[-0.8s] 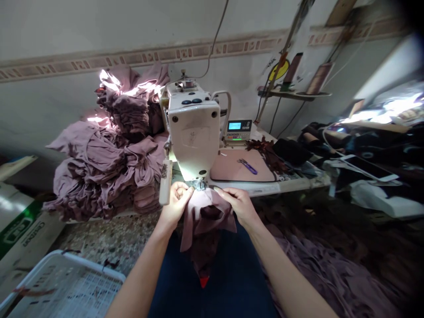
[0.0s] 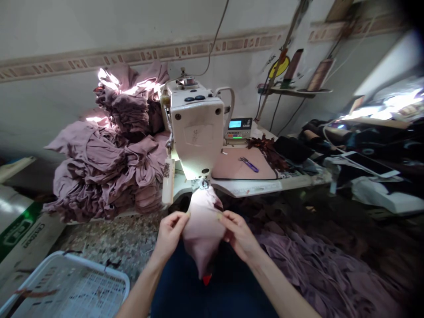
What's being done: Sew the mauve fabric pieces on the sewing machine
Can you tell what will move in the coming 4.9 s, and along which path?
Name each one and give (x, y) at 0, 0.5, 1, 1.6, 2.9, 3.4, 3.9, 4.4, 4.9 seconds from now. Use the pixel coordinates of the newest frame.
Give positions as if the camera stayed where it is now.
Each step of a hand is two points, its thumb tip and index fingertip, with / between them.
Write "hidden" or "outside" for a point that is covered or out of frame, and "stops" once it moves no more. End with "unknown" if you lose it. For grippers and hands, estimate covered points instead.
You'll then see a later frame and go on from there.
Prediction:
mauve fabric piece: (203, 230) (222, 278) (208, 243) (211, 221) (213, 219) hidden hidden hidden hidden
mauve fabric piece: hidden hidden hidden hidden (80, 147) (134, 211) (202, 243) (212, 248) (210, 237)
left hand: (189, 214)/(190, 223) (223, 266)/(217, 269) (201, 228)/(207, 228) (197, 198)/(191, 206) (98, 164)/(95, 166) (152, 201)/(149, 197) (202, 247)/(198, 246) (206, 237)/(203, 236) (195, 221)/(199, 227)
right hand: (219, 215)/(221, 224) (218, 267)/(219, 270) (218, 226)/(220, 235) (218, 197)/(218, 202) (231, 221)/(238, 235) (243, 231)/(247, 239) unknown

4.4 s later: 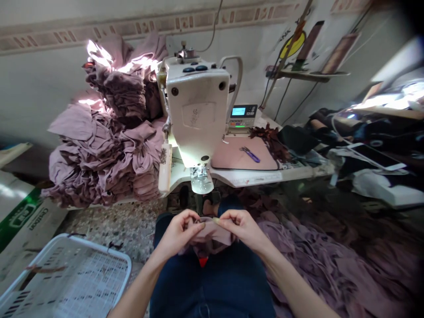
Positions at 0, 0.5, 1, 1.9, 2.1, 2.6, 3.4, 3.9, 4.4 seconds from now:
mauve fabric piece: (209, 235) (207, 225) (208, 214) (205, 201) (189, 202) (200, 210) (212, 236) (205, 218) (206, 208)
left hand: (203, 225)/(201, 223) (193, 209)/(197, 215) (194, 191)/(192, 202) (186, 180)/(180, 182) (178, 184)/(172, 184) (192, 205)/(190, 212) (202, 221)/(205, 214) (196, 198)/(198, 205) (196, 178)/(187, 180)
right hand: (216, 220)/(220, 228) (221, 208)/(222, 216) (221, 187)/(222, 195) (223, 181)/(224, 185) (224, 191)/(217, 203) (213, 206)/(215, 213) (214, 218)/(219, 227) (213, 194)/(214, 202) (215, 178)/(216, 187)

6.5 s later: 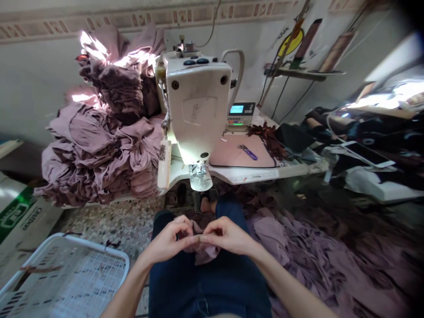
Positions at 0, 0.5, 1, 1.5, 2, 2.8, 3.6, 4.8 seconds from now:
mauve fabric piece: (203, 246) (206, 224) (203, 214) (204, 198) (201, 197) (209, 225) (211, 227) (211, 195)
left hand: (199, 235)/(192, 242) (196, 214)/(201, 212) (193, 191)/(195, 200) (194, 173)/(186, 177) (185, 178)/(176, 181) (193, 211)/(187, 219) (200, 213)/(199, 213) (195, 171)/(186, 173)
right hand: (198, 238)/(202, 246) (210, 211)/(213, 220) (212, 189)/(212, 196) (213, 172)/(214, 182) (221, 178)/(220, 183) (210, 213)/(211, 219) (219, 209)/(222, 217) (221, 172)/(220, 177)

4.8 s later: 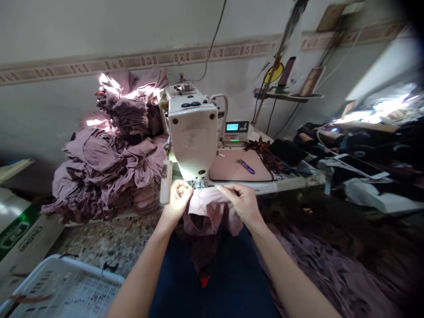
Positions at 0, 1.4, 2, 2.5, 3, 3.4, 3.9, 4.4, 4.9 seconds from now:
mauve fabric piece: (211, 210) (271, 246) hidden hidden hidden hidden hidden hidden hidden
mauve fabric piece: hidden (144, 164) (197, 260) (218, 258) (206, 246) (202, 238) (200, 223) (202, 213) (196, 221)
left hand: (196, 187)/(187, 189) (151, 169)/(152, 170) (191, 232)/(194, 232) (208, 248)/(201, 254) (196, 230)/(201, 230) (193, 216)/(197, 226) (195, 198)/(188, 208) (196, 186)/(187, 190) (181, 203)/(179, 209)
right hand: (219, 188)/(219, 192) (273, 219)/(276, 218) (191, 251)/(192, 247) (209, 249)/(211, 254) (212, 230)/(212, 240) (214, 213)/(213, 222) (212, 198)/(213, 206) (213, 187)/(216, 197) (224, 202)/(223, 212)

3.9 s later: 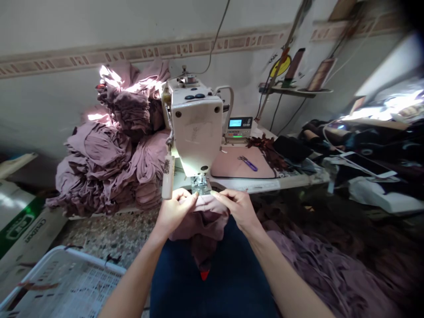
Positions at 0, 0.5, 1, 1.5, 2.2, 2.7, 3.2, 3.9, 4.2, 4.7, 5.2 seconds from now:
mauve fabric piece: (201, 219) (203, 209) (197, 217) (197, 213) (207, 254) (208, 235) (208, 223) (209, 206) (214, 217) (217, 216) hidden
left hand: (196, 194)/(189, 204) (198, 182)/(189, 186) (183, 198)/(180, 205) (187, 204)/(185, 212) (206, 238)/(202, 244) (196, 221)/(200, 222) (196, 197)/(190, 201) (195, 182)/(188, 186) (149, 186)/(149, 186) unknown
right hand: (213, 194)/(215, 203) (215, 183)/(217, 193) (226, 199)/(224, 208) (198, 216)/(197, 219) (214, 236)/(219, 243) (214, 216)/(219, 227) (216, 195)/(218, 202) (221, 188)/(224, 195) (234, 212)/(238, 224) (239, 216)/(244, 226) (221, 232)/(225, 235)

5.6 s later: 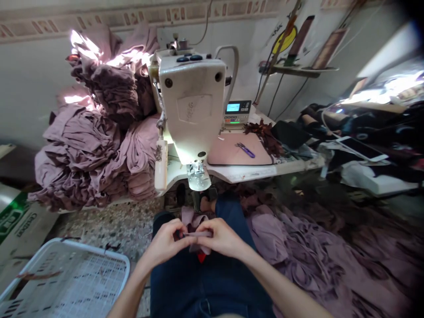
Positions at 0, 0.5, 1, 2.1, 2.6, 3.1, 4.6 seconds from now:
mauve fabric piece: (196, 233) (210, 232) (203, 221) (206, 195) (187, 207) (203, 221) (204, 208)
left hand: (195, 234)/(189, 238) (200, 221)/(201, 214) (189, 204)/(193, 214) (195, 170)/(185, 173) (175, 187)/(171, 191) (189, 210)/(184, 219) (191, 181)/(184, 187)
right hand: (192, 239)/(197, 244) (212, 216)/(216, 222) (213, 201)/(214, 208) (216, 172)/(216, 176) (220, 193)/(216, 204) (209, 208)/(210, 213) (214, 179)/(214, 183)

